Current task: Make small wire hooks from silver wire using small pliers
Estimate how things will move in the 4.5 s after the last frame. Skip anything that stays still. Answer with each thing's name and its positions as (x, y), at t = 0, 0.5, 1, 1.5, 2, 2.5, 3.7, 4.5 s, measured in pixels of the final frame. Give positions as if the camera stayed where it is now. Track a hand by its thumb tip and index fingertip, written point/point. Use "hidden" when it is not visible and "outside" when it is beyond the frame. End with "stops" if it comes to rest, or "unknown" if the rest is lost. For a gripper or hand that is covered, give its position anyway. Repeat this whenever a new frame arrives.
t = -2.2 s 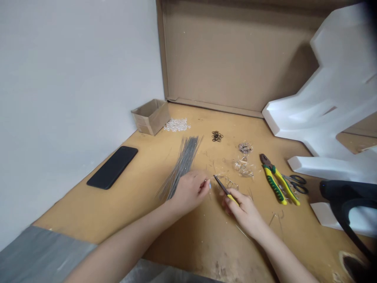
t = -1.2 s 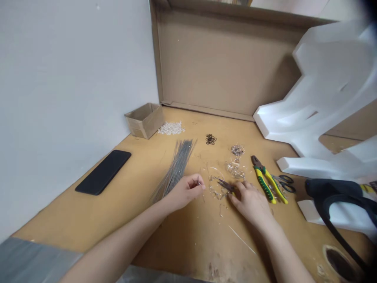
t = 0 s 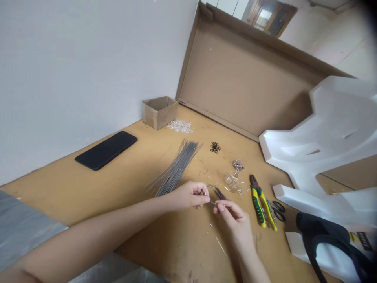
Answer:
silver wire hoop: (207, 203) (206, 200) (213, 209) (211, 213) (209, 215) (217, 202) (216, 199) (216, 198)
left hand: (212, 200)/(207, 201) (209, 186)/(207, 193) (213, 197)/(211, 204) (212, 199)/(210, 204) (213, 203)/(209, 208) (210, 194)/(212, 197) (211, 192)/(213, 195) (211, 193)/(213, 199)
right hand: (218, 207)/(216, 205) (218, 205)/(216, 210) (227, 204)/(217, 210) (223, 206)/(222, 217) (219, 207)/(219, 219) (228, 200)/(222, 200) (230, 197)/(226, 197) (231, 198)/(228, 199)

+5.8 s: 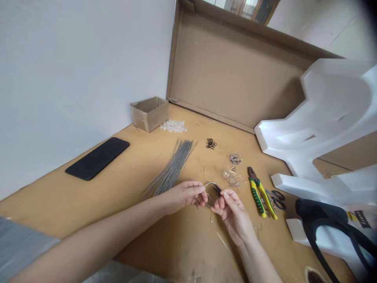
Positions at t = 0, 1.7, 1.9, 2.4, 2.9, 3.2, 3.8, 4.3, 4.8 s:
silver wire hoop: (212, 195) (192, 174) (192, 171) (193, 178) (197, 225) (195, 230) stops
left hand: (206, 189)/(206, 198) (194, 169)/(191, 172) (193, 166)/(189, 169) (196, 173)/(192, 176) (202, 211)/(195, 213) (200, 217)/(195, 220) (202, 208)/(195, 213) (213, 209)/(208, 209) (208, 201)/(203, 202)

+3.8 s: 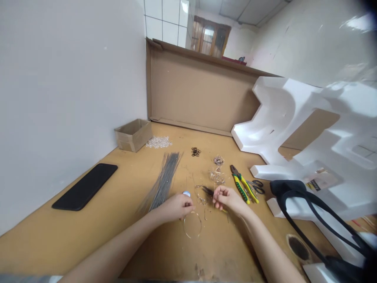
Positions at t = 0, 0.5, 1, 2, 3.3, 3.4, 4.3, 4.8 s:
small yellow-handled pliers: (212, 194) (212, 194) (211, 187) (207, 180) stops
short silver wire piece: (229, 243) (229, 243) (229, 243) (209, 198) (205, 195) (205, 195) (209, 188) (200, 202)
left hand: (194, 207)/(190, 214) (203, 205)/(200, 206) (198, 199)/(195, 201) (200, 201)/(196, 202) (204, 204)/(199, 209) (203, 204)/(200, 209) (202, 212)/(202, 209) (202, 200)/(200, 202)
right hand: (215, 196)/(216, 197) (207, 201)/(208, 202) (219, 195)/(219, 197) (209, 189)/(207, 192) (202, 196)/(200, 196) (203, 195)/(201, 196) (207, 191)/(205, 191) (200, 197)/(200, 199)

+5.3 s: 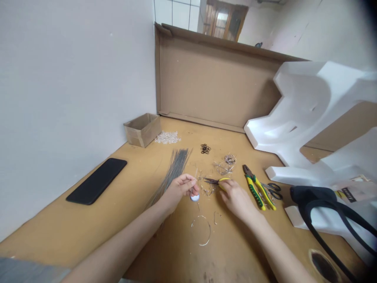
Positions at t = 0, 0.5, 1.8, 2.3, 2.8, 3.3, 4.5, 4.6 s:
small yellow-handled pliers: (219, 182) (218, 182) (214, 189) (213, 191) (214, 191) (214, 190) (211, 188) (210, 186)
short silver wire piece: (196, 176) (201, 181) (205, 189) (205, 191) (205, 191) (205, 191) (202, 190) (201, 189)
left hand: (197, 181)/(195, 183) (200, 187)/(200, 186) (204, 195)/(203, 196) (203, 197)/(204, 197) (203, 197)/(203, 198) (203, 197)/(202, 198) (204, 193)/(199, 198) (204, 192)/(199, 196)
right hand: (223, 191)/(217, 184) (225, 190)/(220, 180) (219, 198)/(208, 191) (218, 200)/(207, 193) (218, 199)/(208, 193) (215, 196)/(212, 199) (208, 190)/(213, 194) (208, 189)/(212, 192)

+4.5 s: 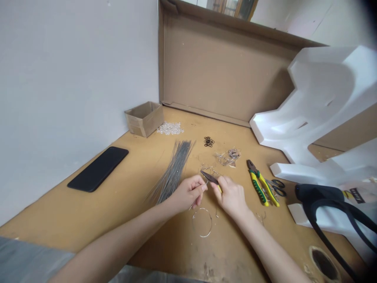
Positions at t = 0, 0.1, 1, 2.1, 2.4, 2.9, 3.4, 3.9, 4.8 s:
right hand: (212, 184)/(217, 189) (212, 183)/(216, 186) (219, 182)/(212, 192) (213, 184)/(217, 195) (213, 185)/(216, 197) (217, 184)/(210, 196) (217, 184)/(210, 197) (213, 186)/(215, 198) (214, 188)/(209, 197)

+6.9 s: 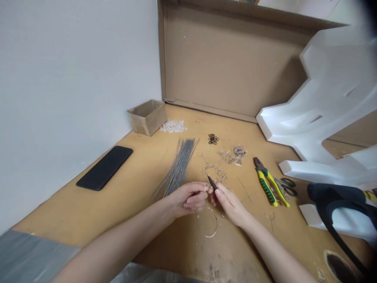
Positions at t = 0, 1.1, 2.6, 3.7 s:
small yellow-handled pliers: (214, 187) (215, 187) (213, 182) (239, 186)
right hand: (216, 191)/(209, 195) (220, 188)/(217, 202) (214, 186)/(216, 195) (239, 188)/(237, 186)

